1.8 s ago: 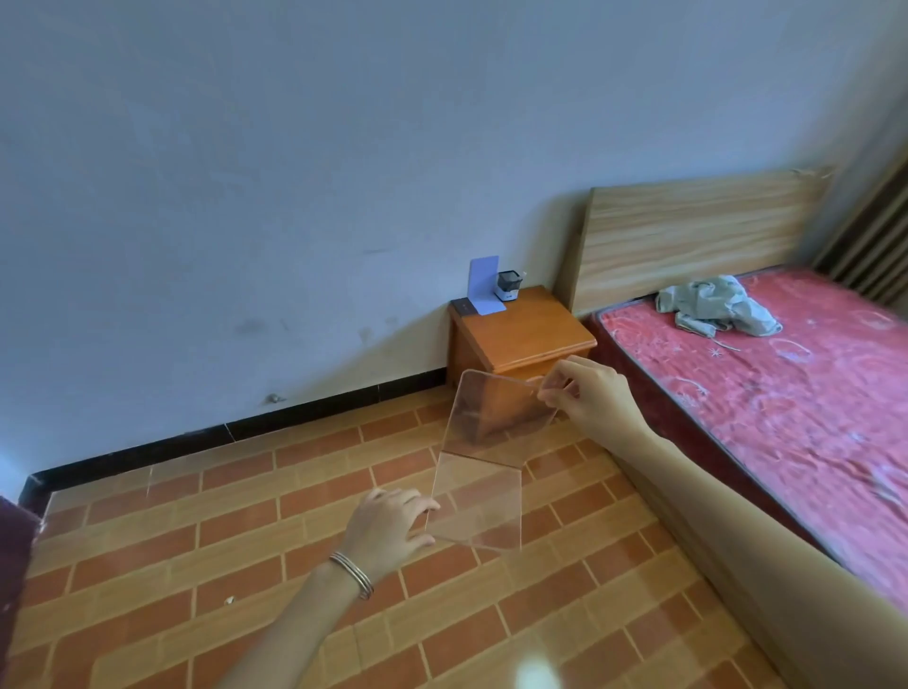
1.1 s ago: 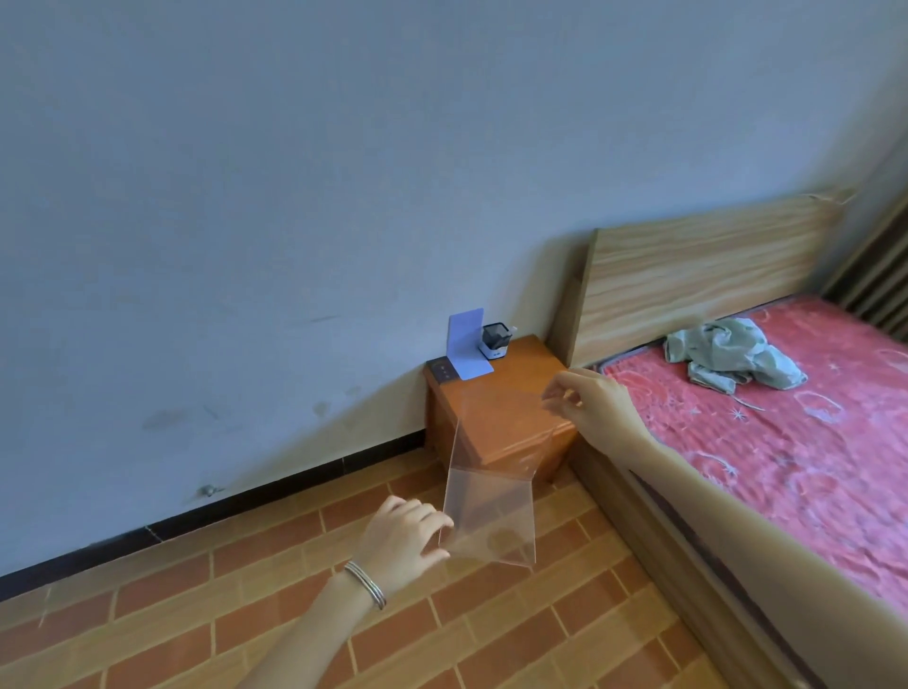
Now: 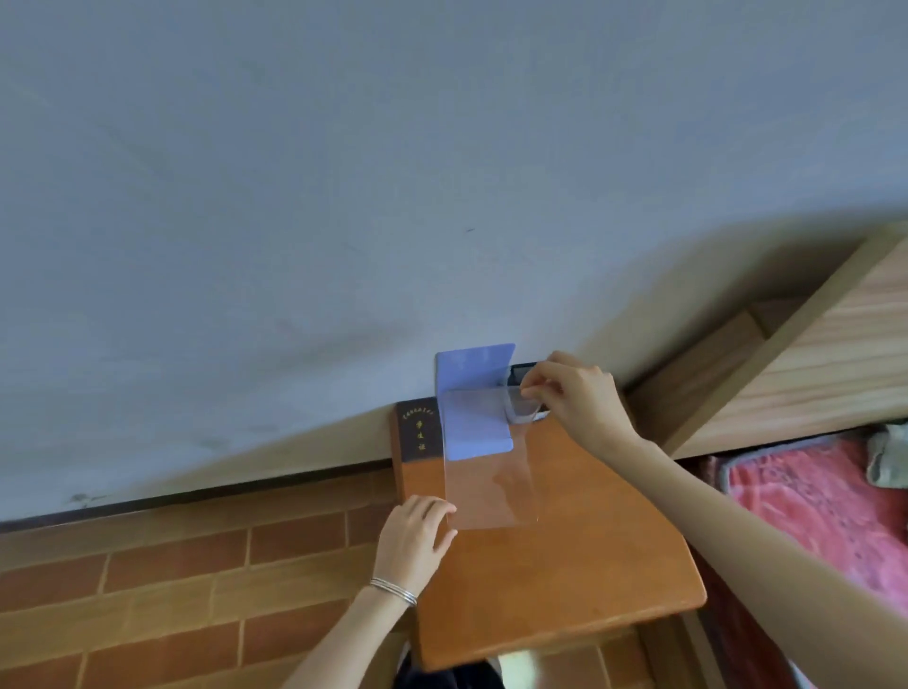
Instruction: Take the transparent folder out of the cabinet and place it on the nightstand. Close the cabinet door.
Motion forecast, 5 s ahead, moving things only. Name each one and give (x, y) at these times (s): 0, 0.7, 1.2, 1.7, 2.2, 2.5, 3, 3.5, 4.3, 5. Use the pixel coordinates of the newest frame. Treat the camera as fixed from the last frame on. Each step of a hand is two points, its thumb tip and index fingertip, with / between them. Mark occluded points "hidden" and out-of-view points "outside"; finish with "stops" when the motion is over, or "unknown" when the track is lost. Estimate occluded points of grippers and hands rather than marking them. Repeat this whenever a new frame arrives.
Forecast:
transparent L-shaped plastic folder: (490, 455) (486, 413) (479, 417) (475, 392) (498, 377) (498, 377) (498, 377) (498, 377) hidden hidden
left hand: (454, 554)/(452, 526) (448, 540)/(450, 504) (455, 500)/(450, 463) (444, 475)/(446, 447) (455, 470)/(458, 436) (526, 413)/(516, 380) (766, 439)/(808, 373) outside unknown
right hand: (537, 391)/(530, 395) (527, 400)/(527, 378) (506, 506)/(497, 470) (513, 457)/(485, 429) (516, 450)/(501, 419) (596, 420)/(590, 373) (895, 592)/outside unknown

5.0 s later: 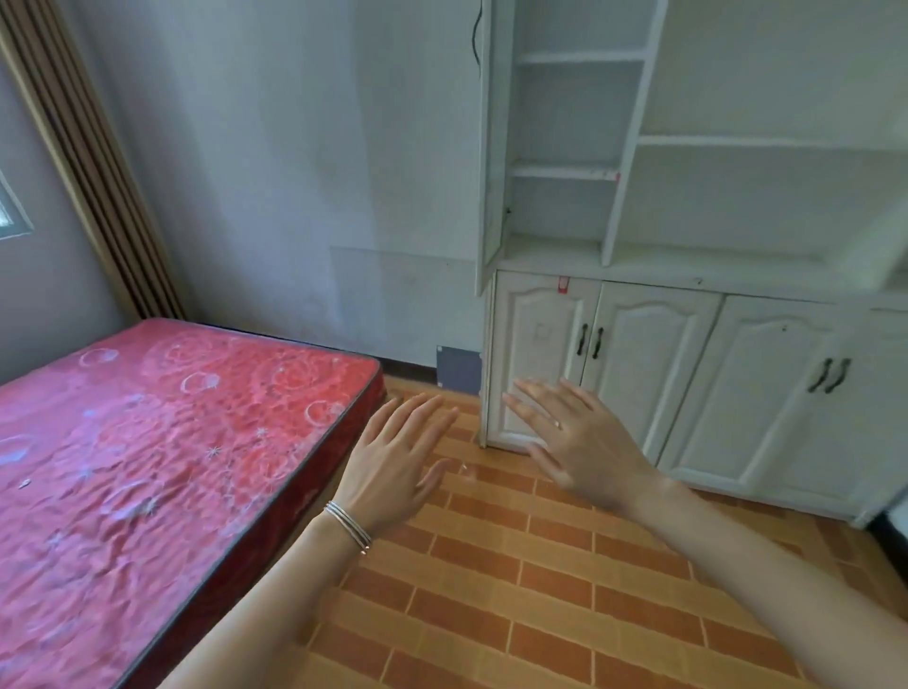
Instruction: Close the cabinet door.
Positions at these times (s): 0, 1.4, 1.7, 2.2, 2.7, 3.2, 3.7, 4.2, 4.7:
white glass cabinet door with butterfly sticker: (491, 142) (491, 142) (491, 142) (499, 113) (521, 134) (548, 124) (567, 124) (568, 129) (564, 133)
left hand: (447, 456)/(448, 413) (464, 217)/(474, 197) (467, 210)/(479, 195) (484, 210)/(498, 194) (524, 212)/(541, 199) (587, 203)/(585, 203) (622, 190)/(617, 193) (627, 190)/(626, 189) (626, 185)/(624, 186)
right hand: (528, 439)/(513, 395) (519, 227)/(510, 207) (512, 221)/(508, 206) (524, 220)/(522, 208) (554, 235)/(558, 223) (617, 234)/(617, 222) (658, 205)/(656, 193) (672, 161)/(678, 135) (671, 162)/(676, 135)

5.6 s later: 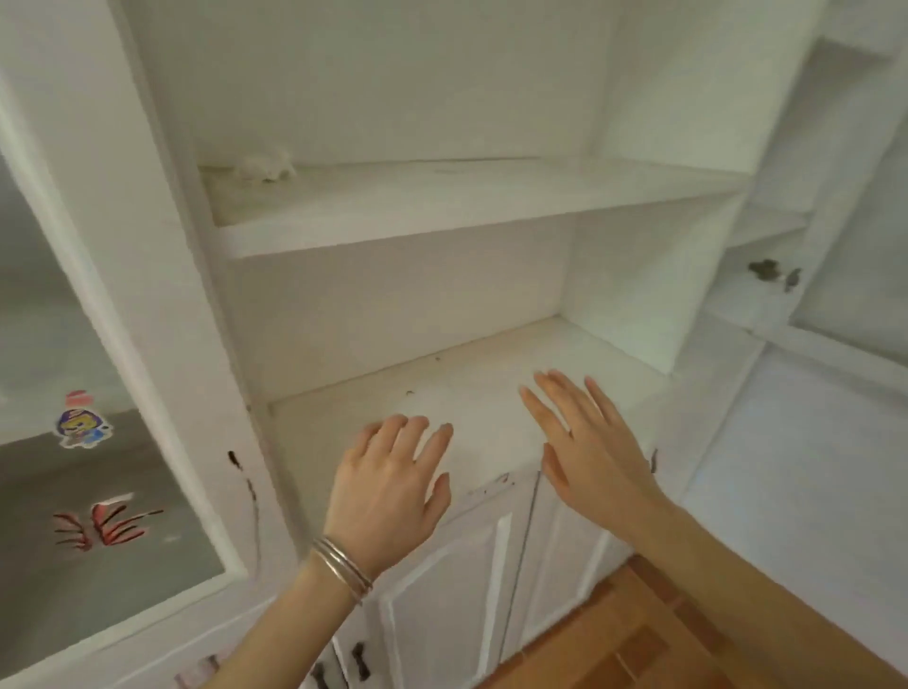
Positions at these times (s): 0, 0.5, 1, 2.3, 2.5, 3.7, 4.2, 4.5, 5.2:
white glass cabinet door with cartoon character stickers: (856, 234) (856, 234) (856, 234) (856, 234) (856, 234) outside (829, 164) (811, 163) (808, 162)
left hand: (441, 473)/(439, 438) (701, 586)/(689, 551) outside outside outside (880, 307)/(855, 292) (762, 252)/(743, 235) (716, 229)/(723, 193) (711, 222)/(716, 176)
right hand: (550, 443)/(529, 390) (816, 668)/(814, 589) outside outside outside outside (763, 307)/(750, 308) (725, 298)/(713, 299) (726, 288)/(714, 284)

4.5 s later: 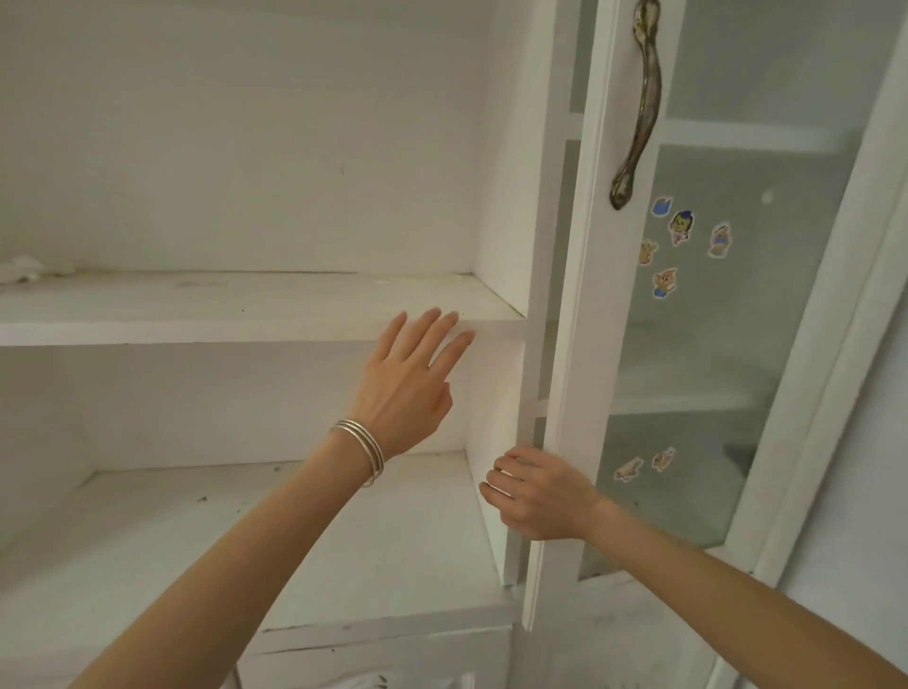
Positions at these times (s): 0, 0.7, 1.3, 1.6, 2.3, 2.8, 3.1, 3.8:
white glass cabinet door with cartoon character stickers: (717, 305) (715, 305) (697, 321) (698, 324) (693, 320) (686, 322) (684, 319) (695, 306)
left hand: (436, 386)/(456, 337) (469, 373)/(476, 313) (475, 367)/(477, 310) (477, 367)/(476, 312) (479, 363)/(476, 312) (479, 367)/(476, 314) (480, 362)/(475, 314) (456, 362)/(467, 315)
right hand: (503, 490)/(501, 486) (507, 474)/(508, 463) (503, 470)/(498, 454) (501, 466)/(498, 452) (501, 464)/(496, 446) (499, 454)/(494, 439) (499, 446)/(506, 436) (503, 440)/(478, 425)

